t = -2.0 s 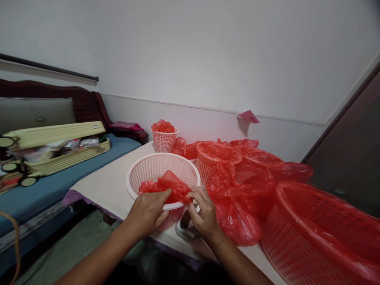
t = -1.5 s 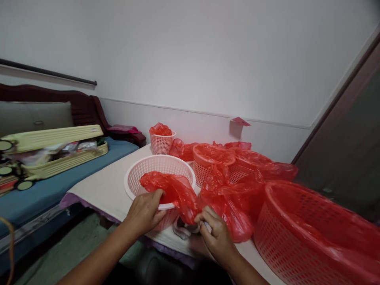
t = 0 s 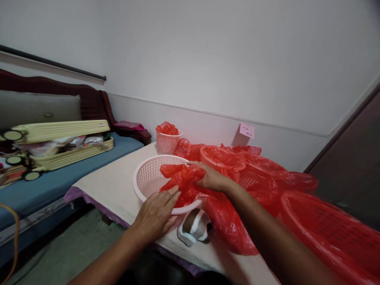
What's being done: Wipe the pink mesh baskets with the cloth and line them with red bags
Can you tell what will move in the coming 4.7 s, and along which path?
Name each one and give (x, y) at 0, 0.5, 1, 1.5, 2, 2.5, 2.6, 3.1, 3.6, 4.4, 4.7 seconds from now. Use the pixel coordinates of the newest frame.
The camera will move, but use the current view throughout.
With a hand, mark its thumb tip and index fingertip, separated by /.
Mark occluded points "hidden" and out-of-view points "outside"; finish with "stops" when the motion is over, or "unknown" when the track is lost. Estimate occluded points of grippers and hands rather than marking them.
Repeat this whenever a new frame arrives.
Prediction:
pink mesh basket: (166, 190) (165, 189) (166, 192) (168, 192) (170, 198) stops
red plastic bag: (185, 182) (179, 179) (179, 184) (178, 183) (177, 183) (178, 179) (179, 178) (171, 177) (174, 173) (178, 169) (182, 173)
left hand: (174, 212)/(180, 192) (178, 214)/(184, 198) (180, 216)/(180, 212) (178, 209)/(175, 203) (170, 193)/(169, 200) (178, 189)/(178, 171) (177, 189)/(178, 171) (157, 163)/(156, 167) (146, 157)/(147, 165) (166, 177)/(160, 156) (167, 169)/(165, 173)

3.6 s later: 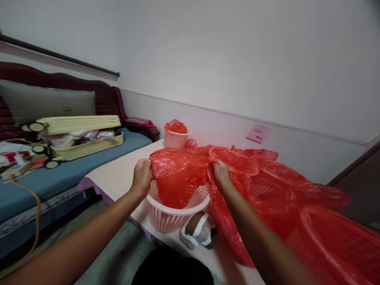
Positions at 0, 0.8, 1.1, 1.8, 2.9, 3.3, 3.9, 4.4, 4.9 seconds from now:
red plastic bag: (179, 174) (184, 170) (188, 175) (182, 179) (182, 162) (185, 169) (178, 167) (181, 163) (184, 166)
left hand: (152, 155)/(153, 163) (172, 177)/(166, 156) (172, 169)/(170, 173) (170, 165)/(169, 167) (173, 167)/(170, 154) (185, 189)/(185, 173) (170, 168)/(169, 162) (152, 158)/(157, 162) (160, 168)/(158, 164)
right hand: (212, 162)/(206, 163) (198, 157)/(194, 154) (210, 153)/(208, 153) (178, 190)/(181, 173) (198, 168)/(197, 168) (188, 174)/(188, 174) (192, 173)/(191, 172) (205, 166)/(204, 166) (208, 166)/(208, 165)

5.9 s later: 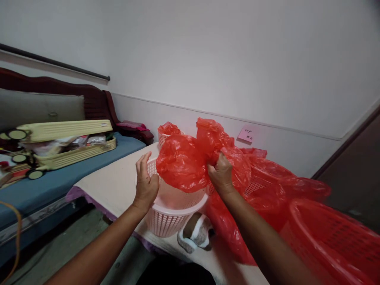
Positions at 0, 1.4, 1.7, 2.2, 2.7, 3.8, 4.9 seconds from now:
pink mesh basket: (172, 201) (167, 210) (168, 214) (167, 212) (168, 215) (167, 214) (160, 230)
red plastic bag: (190, 160) (183, 185) (178, 196) (173, 195) (173, 195) (168, 206) (161, 224)
left hand: (155, 174)/(152, 153) (146, 171)/(142, 169) (135, 180)/(132, 177) (125, 198)/(124, 189) (145, 225)/(156, 221) (159, 247)/(161, 236) unknown
right hand: (209, 162)/(208, 160) (181, 221)/(175, 215) (175, 235)/(165, 226) (177, 232)/(169, 221) (184, 232)/(174, 220) (208, 207)/(207, 196) (205, 201)/(201, 182)

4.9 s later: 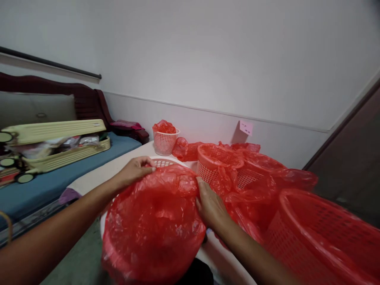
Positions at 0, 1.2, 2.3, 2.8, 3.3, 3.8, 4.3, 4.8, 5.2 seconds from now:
pink mesh basket: (154, 226) (151, 227) (150, 229) (151, 230) (158, 221) (159, 212) (160, 203) stops
red plastic bag: (156, 220) (158, 218) (157, 220) (154, 214) (157, 205) (159, 203) (159, 191) (158, 189) (156, 190)
right hand: (198, 196)/(194, 177) (197, 198)/(192, 174) (195, 193)/(190, 177) (195, 193)/(191, 178) (199, 191)/(195, 178) (200, 190)/(197, 180) (196, 188)/(195, 182) stops

